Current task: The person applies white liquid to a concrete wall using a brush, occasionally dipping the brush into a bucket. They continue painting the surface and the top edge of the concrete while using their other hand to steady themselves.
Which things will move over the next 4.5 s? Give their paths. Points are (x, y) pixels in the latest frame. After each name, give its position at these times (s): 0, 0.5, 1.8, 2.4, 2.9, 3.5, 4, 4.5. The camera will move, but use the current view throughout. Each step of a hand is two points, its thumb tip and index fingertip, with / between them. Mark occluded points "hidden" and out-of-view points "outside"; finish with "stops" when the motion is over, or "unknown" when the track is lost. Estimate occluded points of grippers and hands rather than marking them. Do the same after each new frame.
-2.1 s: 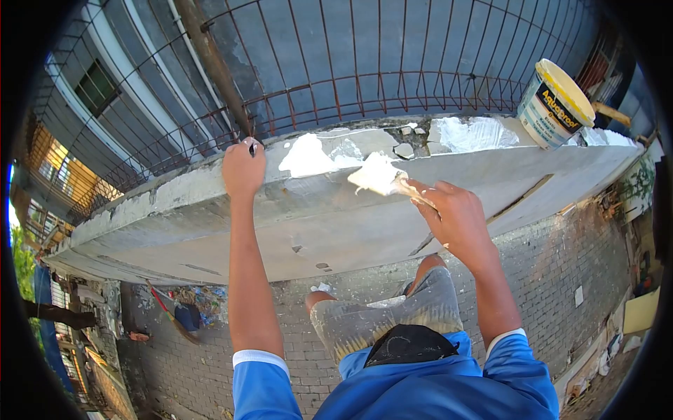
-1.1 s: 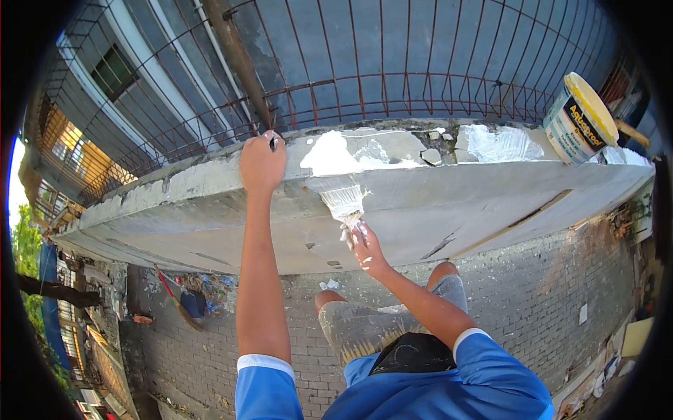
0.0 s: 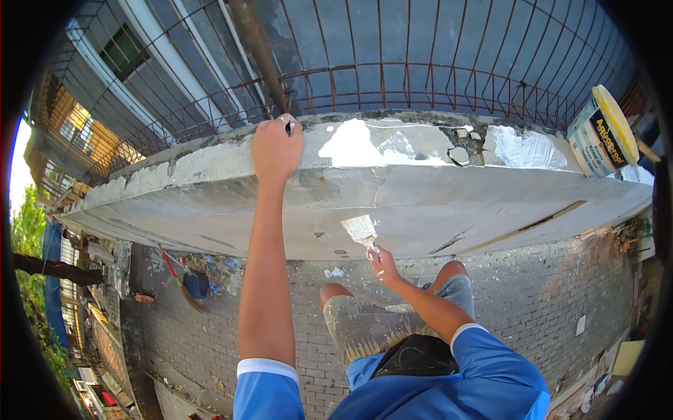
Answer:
paint-covered wide paintbrush: (366, 237) (377, 246) (366, 232) (369, 238) (362, 229) (372, 212) (379, 203) (386, 254)
right hand: (370, 248)/(369, 255) (383, 261)/(383, 272) (371, 245)/(367, 258) (373, 256)/(370, 271) (366, 244)/(365, 261) (379, 231)/(377, 248) (391, 226)/(388, 243) (394, 272)/(391, 286)

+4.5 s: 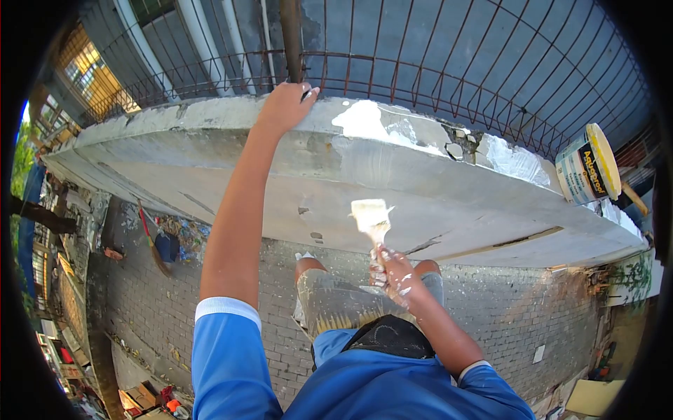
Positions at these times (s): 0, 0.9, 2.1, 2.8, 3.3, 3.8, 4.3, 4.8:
paint-covered wide paintbrush: (374, 227) (345, 176) (367, 217) (397, 187) (402, 195) (409, 225) (430, 197) (444, 181)
left hand: (314, 90)/(306, 92) (297, 77)/(291, 100) (296, 74)/(289, 97) (296, 76)/(289, 99) (296, 75)/(291, 95) (296, 76)/(291, 96) (298, 77)/(290, 95) (292, 79)/(285, 97)
right hand: (380, 245)/(375, 258) (349, 178)/(342, 195) (367, 225)/(362, 237) (399, 195)/(392, 210) (399, 210)/(392, 223) (413, 236)/(407, 244) (428, 221)/(420, 233) (438, 207)/(429, 224)

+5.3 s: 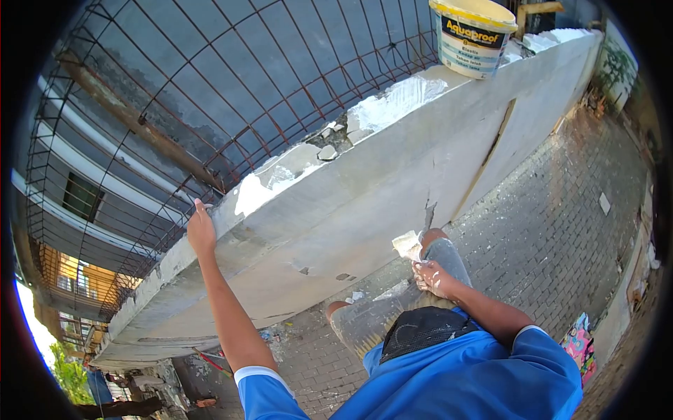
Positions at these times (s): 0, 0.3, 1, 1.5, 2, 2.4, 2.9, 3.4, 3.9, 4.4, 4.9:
paint-covered wide paintbrush: (411, 251) (405, 255) (403, 253) (385, 256) (325, 244) (338, 247) (332, 251) (318, 240) (306, 245) (317, 235) (312, 246)
right hand: (413, 268)/(414, 273) (410, 269)/(412, 272) (407, 266)/(409, 270) (396, 269)/(394, 274) (337, 254)/(341, 254) (352, 258)/(355, 254) (346, 260)/(349, 257) (326, 247)/(329, 254) (311, 256)/(314, 265) (322, 245)/(326, 255) (321, 259)/(323, 269)

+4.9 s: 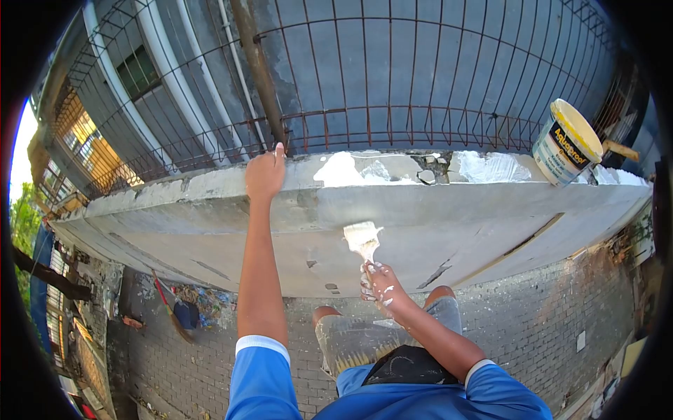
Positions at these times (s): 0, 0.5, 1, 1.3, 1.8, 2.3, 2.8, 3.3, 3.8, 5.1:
paint-covered wide paintbrush: (365, 247) (349, 247) (330, 251) (321, 257) (322, 240) (319, 241) (318, 239) (308, 237) (305, 244) (370, 247)
right hand: (366, 263)/(363, 272) (349, 257)/(347, 267) (326, 264)/(324, 273) (318, 271)/(317, 280) (316, 251)/(315, 259) (313, 251)/(311, 259) (310, 252)/(310, 259) (303, 248)/(303, 259) (300, 260)/(300, 272) (368, 257)/(365, 268)

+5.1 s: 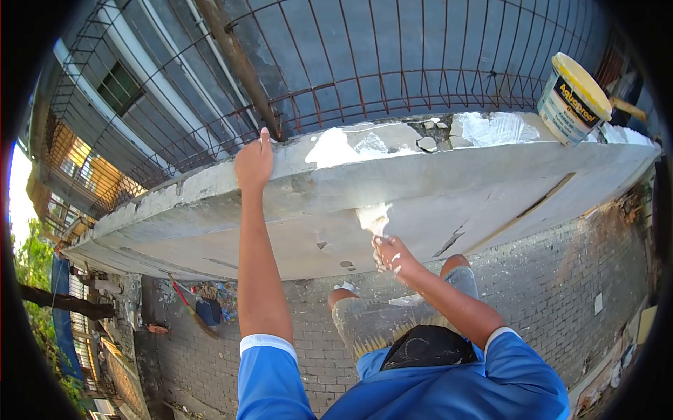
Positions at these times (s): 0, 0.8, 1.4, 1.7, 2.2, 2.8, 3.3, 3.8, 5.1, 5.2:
paint-covered wide paintbrush: (375, 225) (349, 216) (394, 208) (411, 233) (436, 214) (429, 216) (428, 210) (410, 201) (348, 216) (358, 237)
right hand: (374, 236)/(373, 248) (345, 227)/(345, 242) (394, 223)/(391, 235) (412, 242)/(407, 253) (433, 230)/(429, 241) (425, 228)/(421, 239) (424, 224)/(420, 236) (403, 218)/(399, 231) (347, 241)/(345, 255) (357, 248)/(354, 259)

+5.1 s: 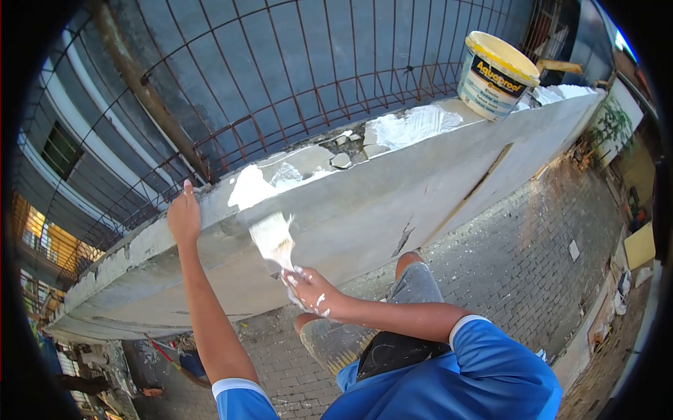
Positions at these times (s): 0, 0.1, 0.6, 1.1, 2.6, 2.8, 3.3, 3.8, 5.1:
paint-covered wide paintbrush: (279, 250) (298, 265) (331, 267) (436, 178) (449, 163) (461, 152) (293, 188) (359, 193) (447, 171)
right hand: (283, 274)/(285, 287) (299, 276)/(300, 287) (340, 279)/(337, 288) (446, 186)/(444, 197) (460, 168)/(458, 182) (473, 173)/(465, 184) (325, 208)/(309, 185) (380, 217)/(376, 205) (458, 185)/(452, 187)

